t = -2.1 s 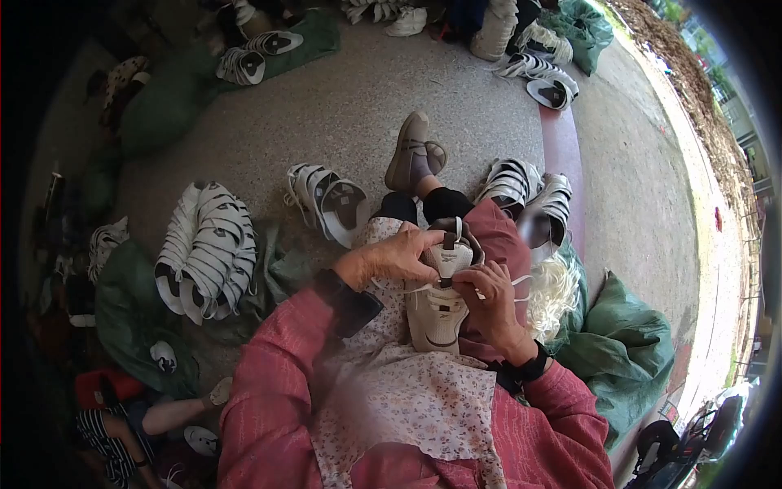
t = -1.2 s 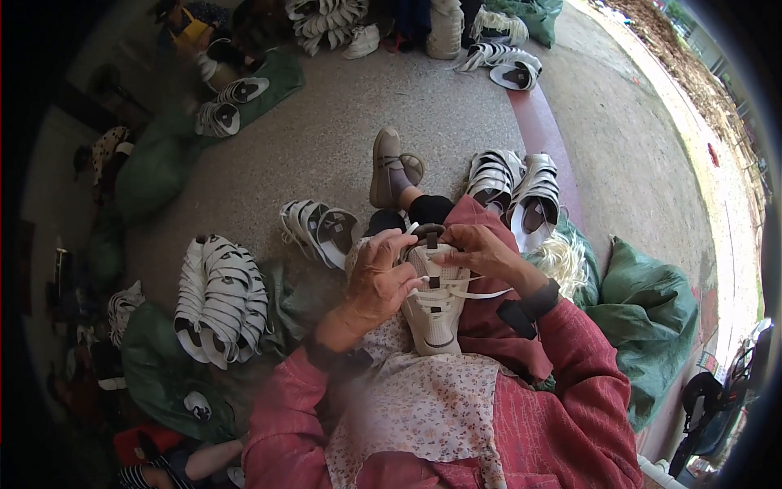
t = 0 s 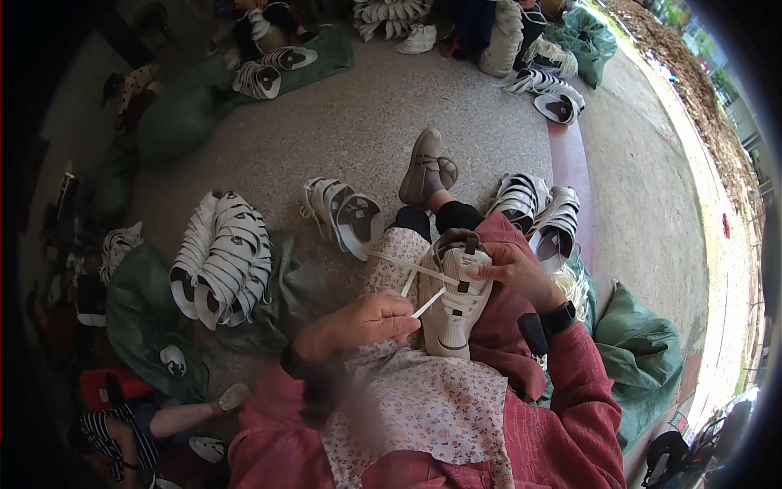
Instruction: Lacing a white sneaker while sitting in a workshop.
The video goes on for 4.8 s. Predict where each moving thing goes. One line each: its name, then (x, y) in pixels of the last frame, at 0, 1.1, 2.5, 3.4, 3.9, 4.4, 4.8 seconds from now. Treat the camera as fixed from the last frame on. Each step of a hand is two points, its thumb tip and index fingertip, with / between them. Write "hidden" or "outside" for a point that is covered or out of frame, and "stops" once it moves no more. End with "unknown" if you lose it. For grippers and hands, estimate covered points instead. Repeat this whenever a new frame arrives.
white shoelace: (434, 284) (422, 304) (454, 296) (462, 302) (467, 304) (465, 306) (480, 298)
left hand: (416, 330)/(401, 334) (176, 358)/(151, 339) (443, 282)/(443, 278) (459, 290)/(456, 285) (457, 280)/(464, 242) (454, 275)/(459, 241) (471, 265)/(465, 259)
right hand: (470, 271)/(461, 265) (477, 267)/(476, 249) (466, 310)/(474, 293) (467, 326)/(472, 318) (486, 301)/(487, 288) (501, 278)/(499, 279) (662, 308)/(659, 318)

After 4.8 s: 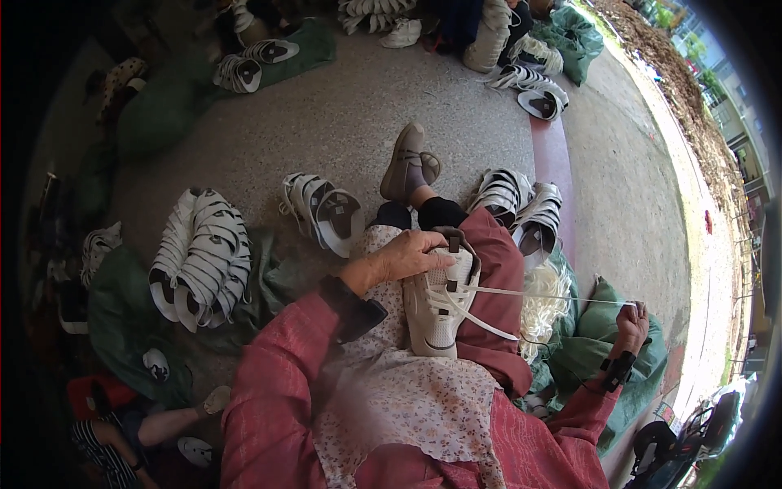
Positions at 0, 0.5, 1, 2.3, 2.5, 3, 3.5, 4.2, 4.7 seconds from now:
white shoelace: (462, 293) (463, 293) (451, 293) (451, 287) (463, 289) (463, 294) (466, 293) (467, 292) (453, 279)
left hand: (454, 263)/(448, 257) (437, 300)/(457, 277) (390, 279)/(379, 310) (401, 267)/(406, 259) (459, 275)/(464, 271) (460, 284)/(463, 277) (459, 282)/(460, 276) (459, 285)/(459, 280) (378, 181)/(372, 181)
right hand: (645, 301)/(642, 311) (595, 291)/(592, 284) (575, 271)/(571, 266) (518, 272)/(517, 270) (478, 295)/(477, 288) (478, 294)/(476, 293) (482, 287)/(479, 262) (475, 289)/(474, 272) (475, 284)/(476, 273)

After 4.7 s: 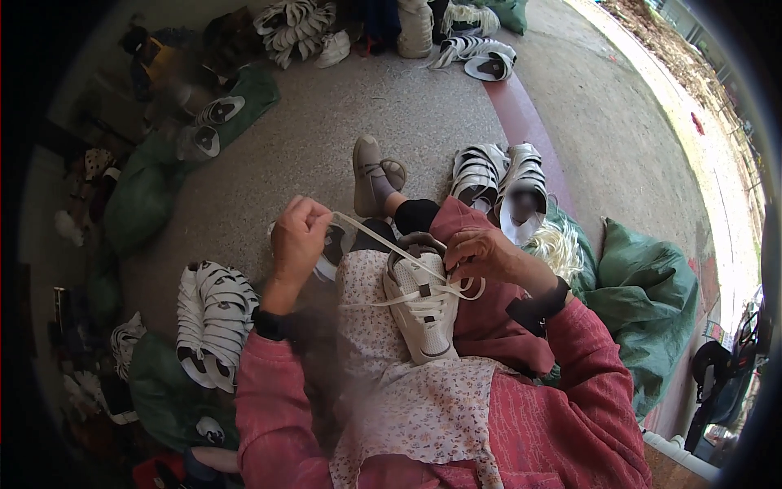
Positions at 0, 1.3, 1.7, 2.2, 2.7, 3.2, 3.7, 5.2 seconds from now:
white shoelace: (433, 284) (425, 294) (425, 291) (427, 290) (417, 292) (415, 297) (426, 292) (410, 307)
left hand: (328, 215)/(323, 218) (424, 278)/(415, 263) (423, 284)/(404, 270) (417, 271)/(407, 262) (369, 274)/(360, 267) (300, 302)/(308, 298) (234, 341)/(238, 331) (400, 307)/(403, 285)
right hand: (457, 281)/(454, 270) (461, 285)/(455, 277) (460, 297)/(459, 290) (473, 268)/(470, 263) (434, 269)/(438, 262) (576, 254)/(572, 256) (556, 251)/(553, 255) (425, 309)/(422, 301)

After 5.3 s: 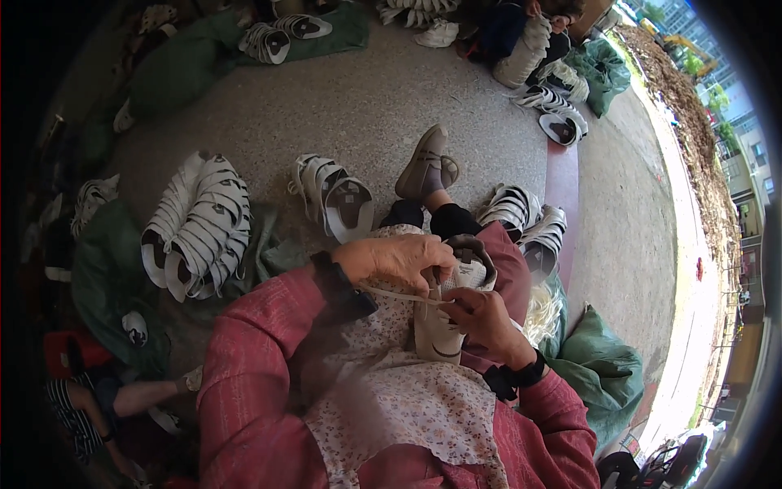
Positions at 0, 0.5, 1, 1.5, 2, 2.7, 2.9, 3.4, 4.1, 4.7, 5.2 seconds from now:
white shoelace: (437, 301) (437, 303) (461, 299) (466, 293) (460, 290) (470, 295) (467, 288) (482, 303) (496, 289) (458, 285) (463, 289)
left hand: (426, 294)/(438, 277) (432, 297)/(436, 277) (446, 307)/(439, 293) (453, 301)/(447, 295) (459, 259)/(454, 252) (464, 254)/(462, 264) (465, 262)/(461, 269) (473, 254)/(473, 248) (430, 229)/(429, 248) (286, 239)/(294, 250) (245, 232)/(255, 244)
right hand: (447, 309)/(446, 300) (456, 292)/(449, 285) (514, 252)/(498, 257) (618, 251)/(616, 247) (485, 278)/(491, 273) (491, 252)/(481, 263) (502, 250)/(497, 256) (549, 282)/(535, 285) (604, 301)/(591, 294) (576, 278)/(567, 271) (594, 276)/(585, 267)

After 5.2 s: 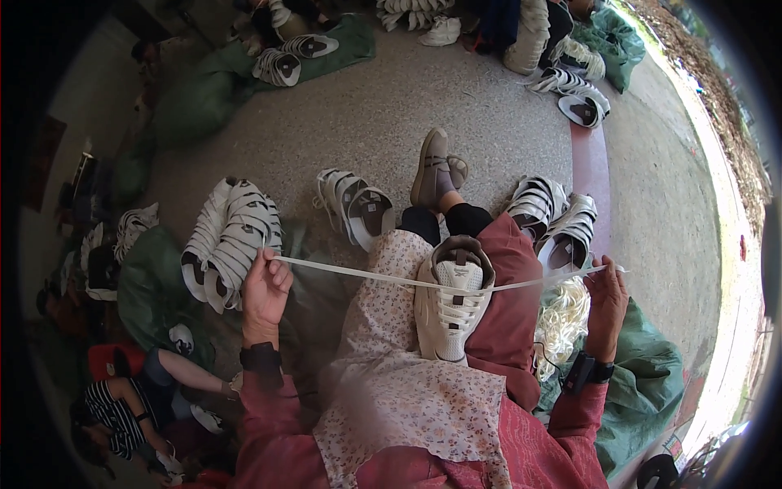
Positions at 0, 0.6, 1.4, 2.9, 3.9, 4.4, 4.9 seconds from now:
white shoelace: (457, 291) (455, 288) (456, 288) (602, 340) (422, 343) (464, 291) (456, 289)
left hand: (257, 250)/(265, 259) (286, 263)/(281, 267) (278, 260)/(281, 257) (603, 430)/(601, 421) outside (221, 250)/(237, 238) (359, 262)/(361, 240)
right hand: (614, 268)/(605, 258) (637, 271)/(627, 257) (637, 275)/(627, 261) (459, 297)/(440, 275) (445, 303)/(430, 290) (597, 270)/(581, 271) (608, 298)/(601, 291)

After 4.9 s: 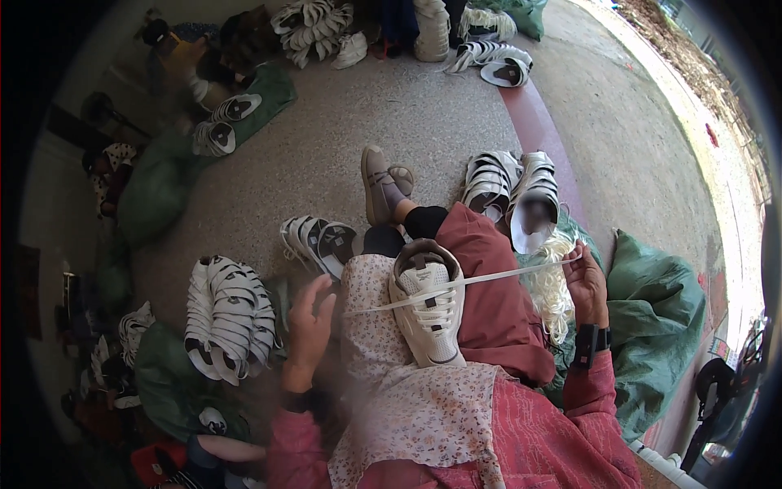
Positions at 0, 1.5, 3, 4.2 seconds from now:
left hand: (331, 300)/(325, 280) (444, 288)/(445, 278) (425, 271)/(426, 255) (399, 311)/(405, 321)
right hand: (586, 243)/(577, 239) (465, 281)/(467, 293) (461, 287)/(453, 280) (471, 284)/(471, 270)

